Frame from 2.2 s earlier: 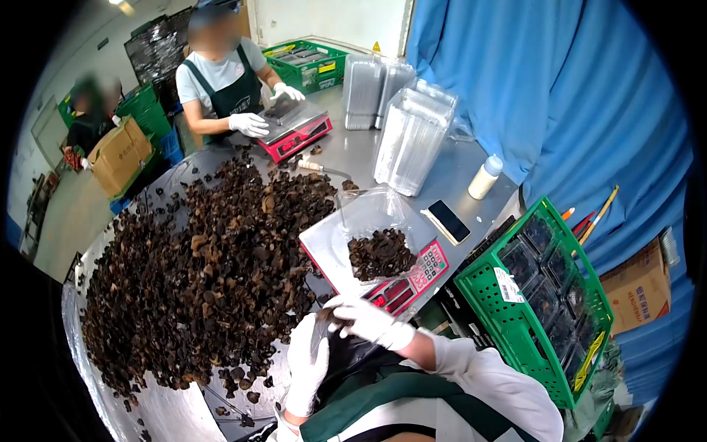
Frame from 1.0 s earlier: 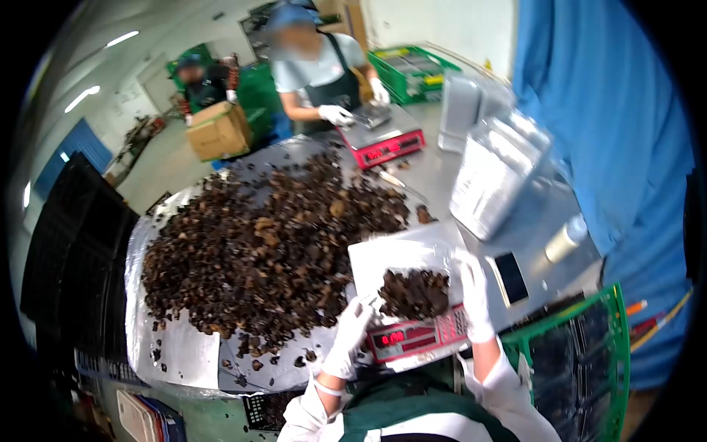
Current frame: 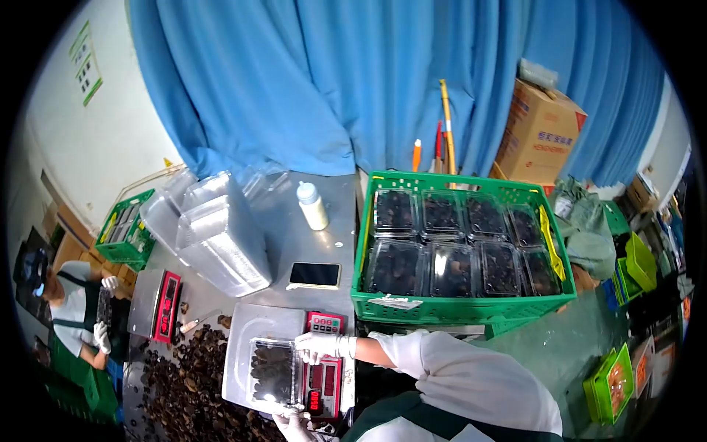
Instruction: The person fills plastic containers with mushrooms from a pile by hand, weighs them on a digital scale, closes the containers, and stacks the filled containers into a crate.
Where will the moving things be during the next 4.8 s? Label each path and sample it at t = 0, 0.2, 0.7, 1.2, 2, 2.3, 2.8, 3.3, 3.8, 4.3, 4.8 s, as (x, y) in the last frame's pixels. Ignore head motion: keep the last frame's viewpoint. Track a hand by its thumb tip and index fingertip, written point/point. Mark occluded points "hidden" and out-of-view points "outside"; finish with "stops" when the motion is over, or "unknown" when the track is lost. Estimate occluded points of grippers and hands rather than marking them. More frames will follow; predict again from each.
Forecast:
clear plastic clamshell container: (274, 373) (278, 372) (294, 354) (384, 219) hidden hidden hidden hidden hidden hidden hidden
clear plastic clamshell container: hidden hidden hidden hidden (223, 191) (227, 257) (258, 354) (265, 358) stops
left hand: (292, 406)/(284, 399) (292, 407)/(281, 400) (300, 402)/(286, 390) (305, 427)/(302, 418) outside outside outside outside outside outside outside
right hand: (295, 346)/(300, 354) (299, 348)/(304, 354) (331, 339)/(334, 344) (367, 178)/(364, 167) (216, 204)/(227, 201) (238, 327)/(236, 321) outside/(249, 431) outside outside outside outside

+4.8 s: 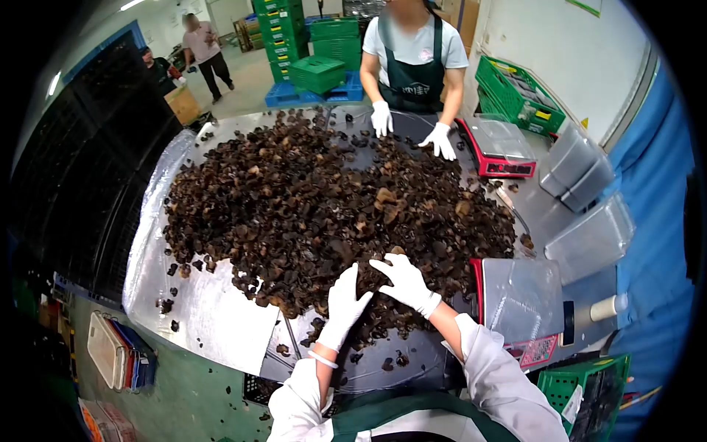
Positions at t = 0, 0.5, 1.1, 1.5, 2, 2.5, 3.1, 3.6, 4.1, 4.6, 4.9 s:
left hand: (372, 295)/(354, 265) (376, 361)/(381, 338) (373, 379)/(372, 356) (367, 365)/(364, 354) (376, 354)/(375, 350) (353, 370)/(353, 365) (364, 369)/(366, 360) (351, 385)/(361, 384) (366, 382)/(359, 353) (364, 382)/(366, 364) (356, 366)/(359, 350)
right hand: (381, 290)/(373, 261) (416, 352)/(404, 333) (401, 366)/(397, 347) (418, 377)/(418, 370) (431, 346)/(430, 345) (423, 357)/(426, 344) (442, 350)/(433, 345) (400, 372)/(402, 348) (392, 389)/(396, 358) (399, 380)/(402, 358) (408, 363)/(408, 353)

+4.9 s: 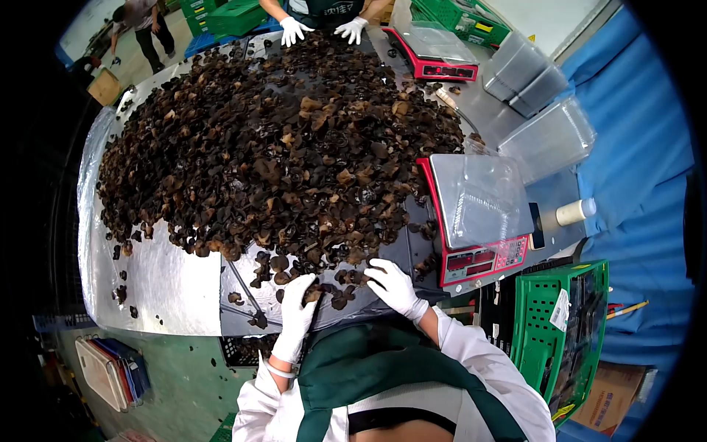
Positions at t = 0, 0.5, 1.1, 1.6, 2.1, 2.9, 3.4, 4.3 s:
handful of dark mushrooms: (315, 294) (346, 253) (462, 204) (475, 217) stops
handful of dark mushrooms: (351, 282) (413, 256) (501, 214) (493, 218) stops
left hand: (315, 298)/(313, 278) (319, 245)/(346, 236) (455, 186)/(473, 184) (469, 192)/(466, 187) (278, 304)/(277, 296) (322, 306)/(320, 293) (293, 305)/(279, 289) (239, 300)/(226, 288)
right hand: (370, 283)/(367, 271) (426, 230)/(403, 224) (528, 193)/(515, 193) (548, 201)/(532, 202) (490, 228)/(487, 227) (349, 297)/(335, 275) (309, 279)/(294, 262) (289, 316)/(272, 303)

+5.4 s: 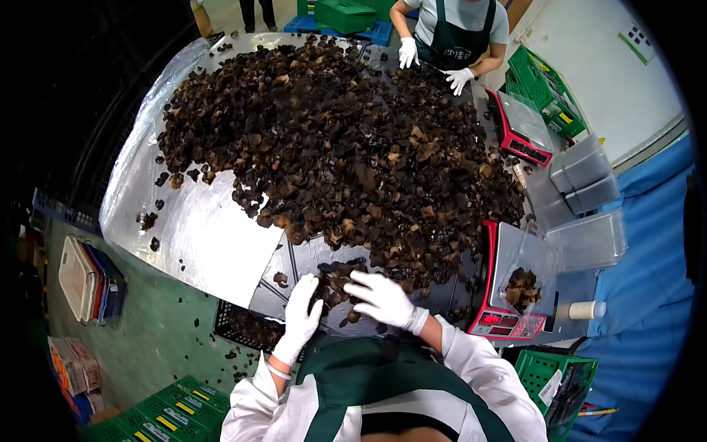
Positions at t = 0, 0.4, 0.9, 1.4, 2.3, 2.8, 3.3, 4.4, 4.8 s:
handful of dark mushrooms: hidden hidden hidden (341, 277) (535, 286) (544, 292) stops
handful of dark mushrooms: hidden hidden hidden (387, 282) (569, 290) (566, 303) stops
left hand: (321, 301)/(316, 278) (334, 285)/(330, 266) (338, 301)/(337, 275) (324, 260)/(339, 251) (532, 262)/(535, 259) (531, 263)/(533, 255) (511, 308)/(515, 300) (517, 295)/(521, 285) (498, 288)/(501, 274)
right hand: (356, 304)/(348, 281) (342, 285)/(336, 267) (346, 299)/(340, 280) (388, 262)/(375, 253) (563, 281)/(558, 266) (551, 277)/(546, 269) (561, 300)/(557, 290) (541, 312)/(548, 302) (558, 283)/(561, 274)

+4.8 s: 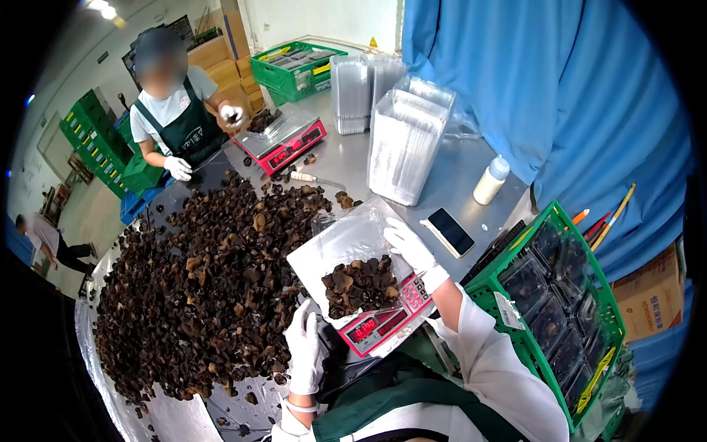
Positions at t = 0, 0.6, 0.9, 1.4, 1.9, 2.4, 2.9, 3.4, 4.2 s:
clear plastic clamshell container: (358, 265) (361, 279) (362, 281) (361, 335) (383, 316) (624, 300) (616, 288) hidden hidden
clear plastic clamshell container: hidden hidden hidden hidden hidden hidden hidden (416, 115) (330, 274)
left hand: (320, 316)/(312, 303) (321, 305)/(327, 308) (332, 314)/(331, 313) (307, 325)/(307, 316) (344, 308)/(350, 299) (374, 308)/(375, 303) (369, 322)/(370, 315) (333, 373)/(331, 365) (273, 405)/(265, 398)
right hand: (389, 236)/(391, 220) (399, 289)/(403, 276) (403, 288)/(401, 296) (391, 319)/(385, 285) (429, 328)/(434, 282) (624, 301)/(641, 290) (529, 174)/(531, 166) (426, 131)/(429, 128) (365, 317)/(344, 294)

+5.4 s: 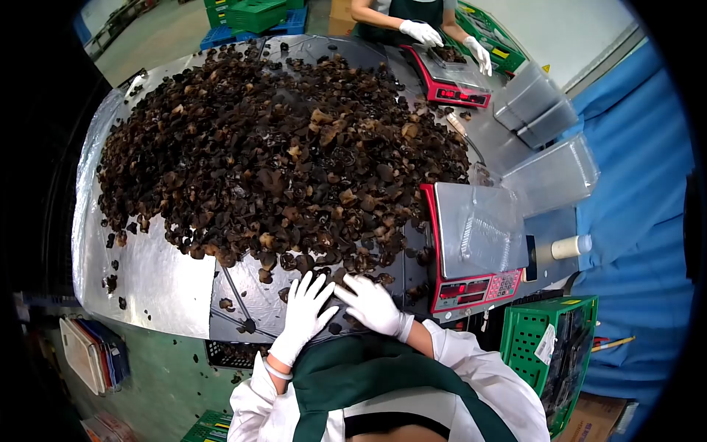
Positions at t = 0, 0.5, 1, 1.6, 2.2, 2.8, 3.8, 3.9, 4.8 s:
handful of dark mushrooms: hidden hidden hidden hidden hidden (310, 304) (332, 277) (358, 269) (498, 244)
handful of dark mushrooms: hidden hidden hidden hidden hidden (329, 304) (390, 277) (415, 271) (521, 223)
left hand: (334, 308)/(329, 283) (292, 313)/(290, 301) (286, 313)/(277, 295) (318, 338)/(301, 303) (325, 302)/(315, 264) (313, 320)/(306, 300) (313, 257)/(332, 257) (339, 247)/(358, 246) (502, 248)/(498, 235)
right hand: (350, 313)/(340, 288) (369, 284)/(370, 275) (332, 272)/(332, 245) (354, 271)/(351, 257) (341, 327)/(343, 286) (330, 319)/(318, 283) (398, 252)/(385, 249) (428, 246)/(414, 241) (533, 211)/(525, 207)

